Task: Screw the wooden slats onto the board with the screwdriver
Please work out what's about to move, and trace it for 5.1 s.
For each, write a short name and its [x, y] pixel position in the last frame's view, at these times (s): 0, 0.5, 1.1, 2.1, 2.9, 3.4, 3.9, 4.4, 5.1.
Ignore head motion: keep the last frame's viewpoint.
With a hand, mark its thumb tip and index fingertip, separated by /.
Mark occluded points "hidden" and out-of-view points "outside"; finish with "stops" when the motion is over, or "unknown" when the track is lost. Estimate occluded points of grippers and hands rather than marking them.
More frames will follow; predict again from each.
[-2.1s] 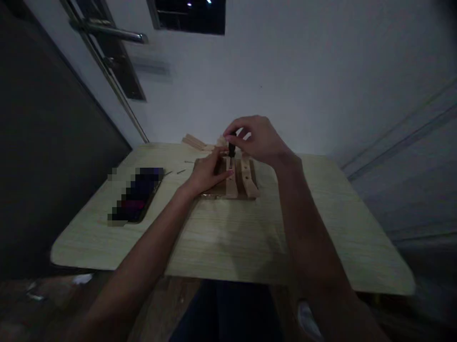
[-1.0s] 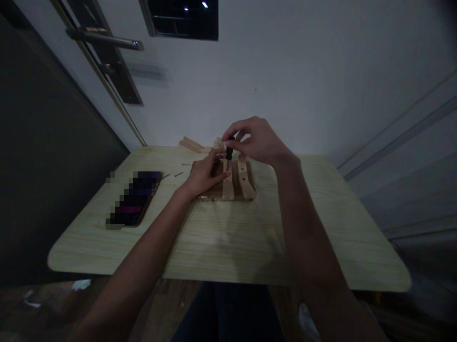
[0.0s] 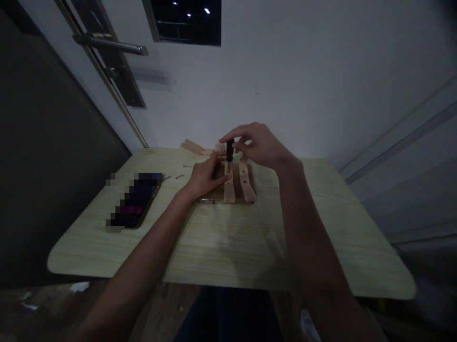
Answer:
right hand: [230, 146]/[222, 143] [222, 148]/[231, 145] [230, 144]/[221, 142] [226, 150]/[226, 146] [234, 146]/[220, 141] [225, 147]/[225, 147] [232, 147]/[223, 143] [224, 150]/[223, 150] [226, 149]/[229, 150]

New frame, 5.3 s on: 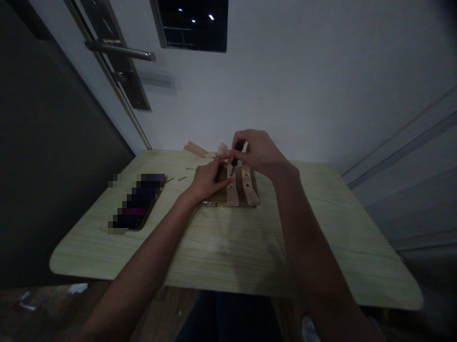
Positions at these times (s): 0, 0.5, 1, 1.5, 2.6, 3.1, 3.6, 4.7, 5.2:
right hand: [229, 154]/[232, 153] [237, 154]/[224, 151] [235, 150]/[233, 153] [232, 153]/[223, 147] [233, 148]/[226, 144] [222, 149]/[229, 149] [227, 152]/[229, 149] [228, 151]/[234, 148] [232, 153]/[225, 148]

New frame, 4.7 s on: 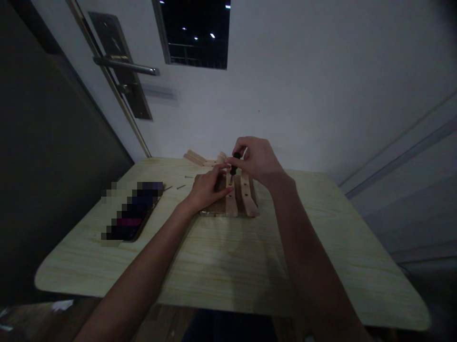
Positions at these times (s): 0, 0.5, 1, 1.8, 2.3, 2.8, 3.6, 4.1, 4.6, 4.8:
left hand: [233, 189]/[229, 168] [232, 189]/[228, 167] [225, 182]/[227, 167] stops
right hand: [227, 161]/[234, 158] [231, 163]/[225, 158] [224, 163]/[236, 161] [226, 164]/[228, 161] [226, 164]/[225, 162] [228, 162]/[229, 161] [229, 160]/[230, 158] [235, 160]/[223, 157] [230, 157]/[226, 155] [234, 157]/[225, 153]

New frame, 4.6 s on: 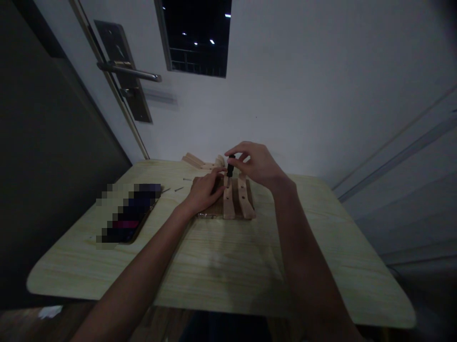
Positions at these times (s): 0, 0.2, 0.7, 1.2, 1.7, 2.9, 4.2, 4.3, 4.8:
right hand: [229, 161]/[225, 159] [232, 161]/[224, 157] [219, 166]/[232, 163] [234, 164]/[218, 161] [224, 163]/[229, 163] [237, 164]/[224, 163] [222, 165]/[233, 165] [219, 165]/[234, 164] [235, 164]/[222, 160]

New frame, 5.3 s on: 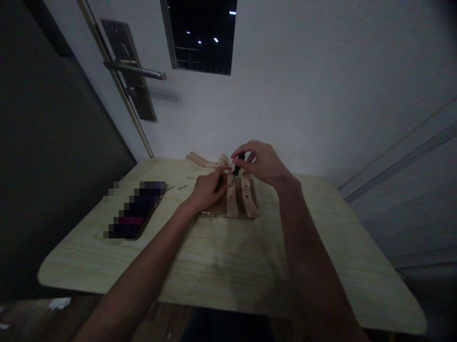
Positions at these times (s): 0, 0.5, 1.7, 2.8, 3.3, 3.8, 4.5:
right hand: [233, 161]/[231, 160] [241, 162]/[231, 159] [233, 161]/[231, 162] [234, 161]/[228, 162] [232, 162]/[225, 151] [231, 160]/[224, 161] [230, 164]/[228, 162]

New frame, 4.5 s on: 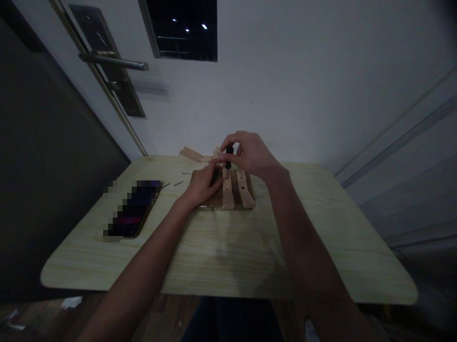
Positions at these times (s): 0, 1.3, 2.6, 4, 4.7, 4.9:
right hand: [223, 156]/[221, 154] [229, 152]/[220, 151] [221, 159]/[220, 157] [223, 156]/[228, 153] [232, 156]/[217, 154] [230, 155]/[219, 152]

